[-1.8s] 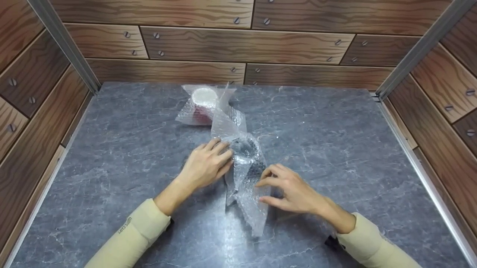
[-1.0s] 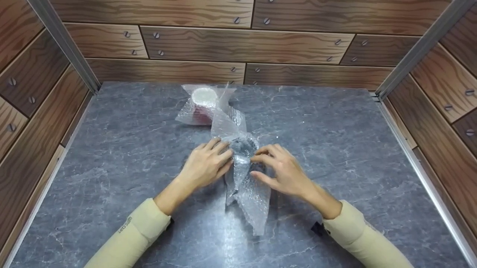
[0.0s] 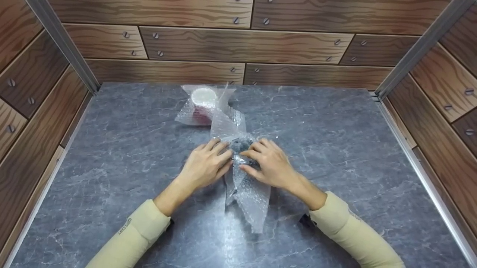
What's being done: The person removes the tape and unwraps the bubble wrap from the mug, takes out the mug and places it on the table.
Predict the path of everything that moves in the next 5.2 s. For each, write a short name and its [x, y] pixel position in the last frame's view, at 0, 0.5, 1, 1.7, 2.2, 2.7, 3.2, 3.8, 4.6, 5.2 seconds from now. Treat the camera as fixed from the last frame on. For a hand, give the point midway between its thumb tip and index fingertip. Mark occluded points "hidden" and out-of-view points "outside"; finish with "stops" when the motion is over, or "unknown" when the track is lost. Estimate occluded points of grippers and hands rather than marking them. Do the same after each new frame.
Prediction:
large bubble wrap sheet: [243, 166] [242, 165] [242, 166] [242, 166] [243, 166] [245, 166] [246, 167] [249, 169] [252, 170] [254, 170]
right hand: [247, 163] [246, 164] [247, 164] [251, 162] [257, 161] [263, 162] [269, 164] [279, 165] [286, 169] [293, 169]

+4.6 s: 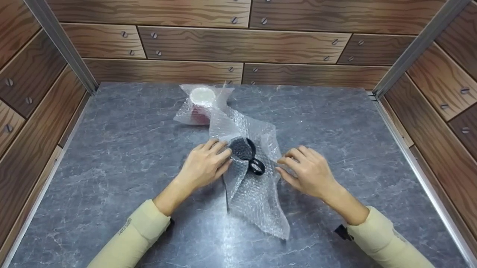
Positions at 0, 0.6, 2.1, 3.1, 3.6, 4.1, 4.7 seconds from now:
large bubble wrap sheet: [250, 169] [252, 169] [258, 169] stops
right hand: [284, 167] [291, 167] [308, 167] [311, 171] stops

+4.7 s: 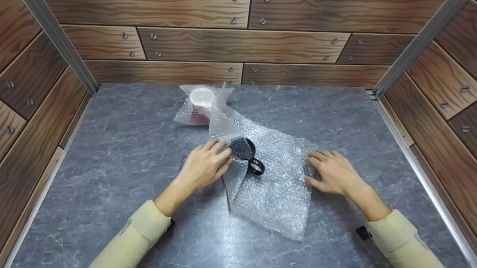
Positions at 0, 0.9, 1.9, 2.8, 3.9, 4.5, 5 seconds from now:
left hand: [238, 159] [238, 159] [238, 159] [249, 146] [251, 140] [243, 142] [228, 145]
right hand: [309, 171] [279, 167] [264, 167] stops

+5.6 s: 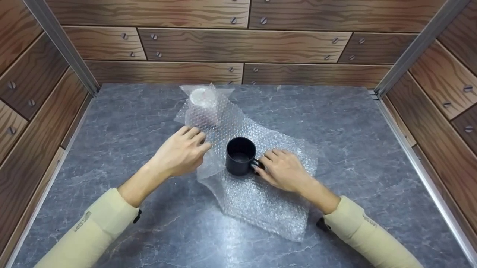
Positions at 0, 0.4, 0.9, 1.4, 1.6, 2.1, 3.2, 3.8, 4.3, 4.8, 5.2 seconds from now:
left hand: [210, 153] [200, 155] [189, 165] [190, 174] [194, 176] [189, 175] [187, 174] [188, 174] [199, 171] [221, 163] [234, 158]

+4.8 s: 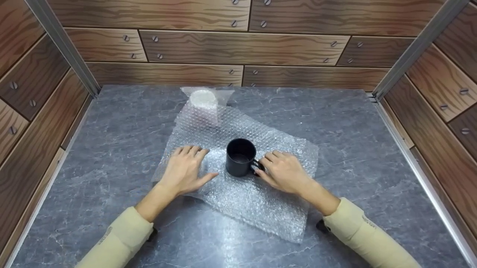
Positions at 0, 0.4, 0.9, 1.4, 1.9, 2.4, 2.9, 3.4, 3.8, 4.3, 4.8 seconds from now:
black mug: [241, 157] [241, 157] [241, 157] [241, 157] [241, 156] [242, 157] [241, 157] [236, 156] [223, 153] [199, 151] [174, 149]
large bubble wrap sheet: [241, 169] [241, 169] [241, 169] [241, 169] [241, 169] [241, 169] [238, 170] [240, 170] [246, 169] [252, 169] [261, 167]
left hand: [220, 164] [234, 160] [241, 159] [246, 160] [248, 159] [248, 159] [246, 160] [242, 160] [229, 158] [207, 156] [184, 153]
right hand: [266, 170] [265, 170] [266, 170] [265, 170] [265, 170] [267, 174] [268, 178] [272, 180] [276, 181] [283, 182] [293, 183]

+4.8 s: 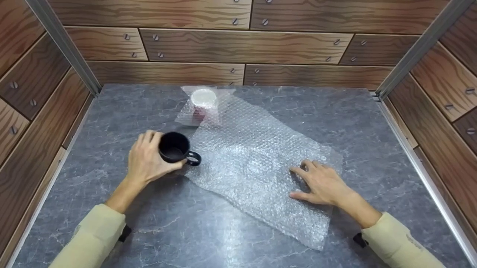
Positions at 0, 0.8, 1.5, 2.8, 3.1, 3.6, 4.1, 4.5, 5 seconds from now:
black mug: [174, 149] [148, 147] [132, 146] [126, 148] [78, 266] stops
large bubble wrap sheet: [262, 167] [276, 164] [293, 158] [311, 154] [312, 153] [313, 153] stops
left hand: [185, 153] [158, 149] [143, 148] [137, 146] [134, 146] [153, 158] [172, 166] [174, 171] [164, 173]
right hand: [294, 183] [308, 183] [321, 180] [334, 176] stops

